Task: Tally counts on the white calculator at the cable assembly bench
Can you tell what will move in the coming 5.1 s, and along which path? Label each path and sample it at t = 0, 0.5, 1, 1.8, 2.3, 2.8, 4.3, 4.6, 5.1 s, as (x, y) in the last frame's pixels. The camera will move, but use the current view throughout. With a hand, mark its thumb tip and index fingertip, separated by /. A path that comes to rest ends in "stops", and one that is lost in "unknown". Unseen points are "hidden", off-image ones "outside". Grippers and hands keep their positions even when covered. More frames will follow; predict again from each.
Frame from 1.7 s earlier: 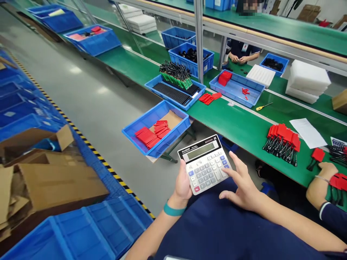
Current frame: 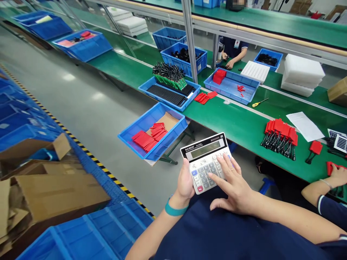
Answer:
right hand: (209, 208)/(209, 174) (211, 209)/(211, 179) (218, 197)/(222, 173) (226, 194)/(227, 175) (223, 201)/(226, 180) (219, 204)/(221, 179) (222, 195)/(224, 174) (226, 193)/(228, 174) (228, 191)/(228, 173)

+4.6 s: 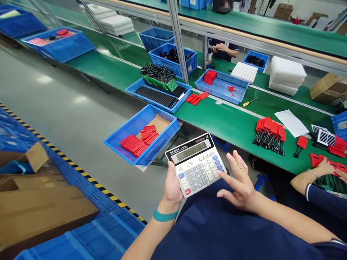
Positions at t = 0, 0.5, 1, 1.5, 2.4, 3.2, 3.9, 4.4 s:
white desktop calculator: (196, 165) (196, 165) (196, 166) (193, 166) (189, 167) stops
left hand: (171, 159)/(191, 151) (172, 161)/(192, 152) (171, 161)/(191, 152) (169, 161)/(191, 155) (167, 162)/(188, 155) (164, 163)/(183, 154) (164, 163)/(184, 156) (164, 164)/(184, 157)
right hand: (217, 192)/(218, 173) (219, 190)/(218, 173) (223, 180)/(223, 160) (222, 172)/(213, 165) (216, 172)/(209, 170) (214, 175)/(210, 173) (215, 173)/(211, 171) (215, 176)/(211, 173)

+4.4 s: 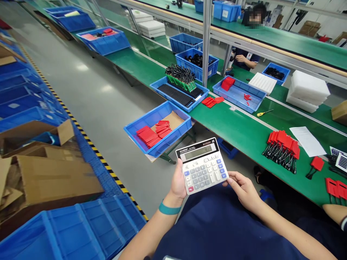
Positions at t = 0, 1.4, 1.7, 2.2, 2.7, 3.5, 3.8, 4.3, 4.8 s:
white desktop calculator: (202, 165) (205, 160) (205, 161) (205, 162) (206, 160) (207, 161) (208, 162) stops
left hand: (181, 158)/(200, 155) (183, 154)/(201, 149) (184, 154)/(202, 149) (184, 154)/(201, 148) (185, 153)/(202, 148) (186, 153)/(203, 150) (188, 154)/(205, 150) stops
right hand: (228, 179)/(223, 176) (203, 210)/(196, 189) (203, 211)/(196, 189) (203, 210)/(196, 189) (204, 207)/(197, 188) (209, 202)/(199, 186) (208, 203)/(199, 187) stops

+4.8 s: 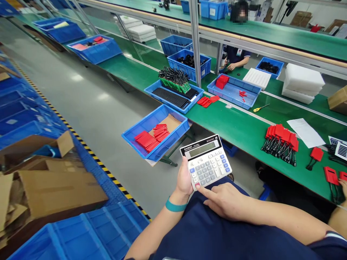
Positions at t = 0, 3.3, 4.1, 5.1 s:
right hand: (206, 204)/(198, 188) (211, 196)/(210, 174) (220, 190)/(218, 173) (218, 192)/(216, 172)

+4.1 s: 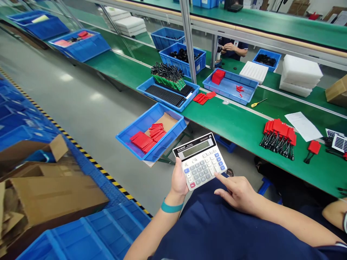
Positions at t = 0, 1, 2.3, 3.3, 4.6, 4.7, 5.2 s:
right hand: (218, 192)/(215, 174) (215, 194)/(213, 173) (208, 197)/(207, 173) (219, 190)/(216, 172) (209, 191)/(211, 169) (208, 193)/(210, 170) (202, 206)/(202, 175)

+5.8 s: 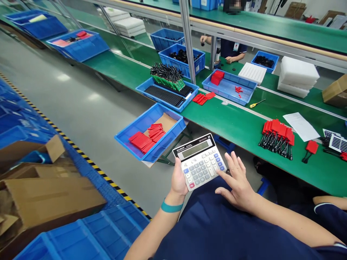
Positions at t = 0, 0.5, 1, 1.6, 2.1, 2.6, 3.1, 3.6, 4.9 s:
right hand: (217, 187)/(217, 170) (219, 185)/(221, 180) (214, 189)/(215, 177) (208, 194)/(208, 174) (204, 197)/(203, 175) (207, 189)/(208, 168) (216, 187)/(216, 167) (221, 187)/(221, 168) (202, 211)/(197, 185)

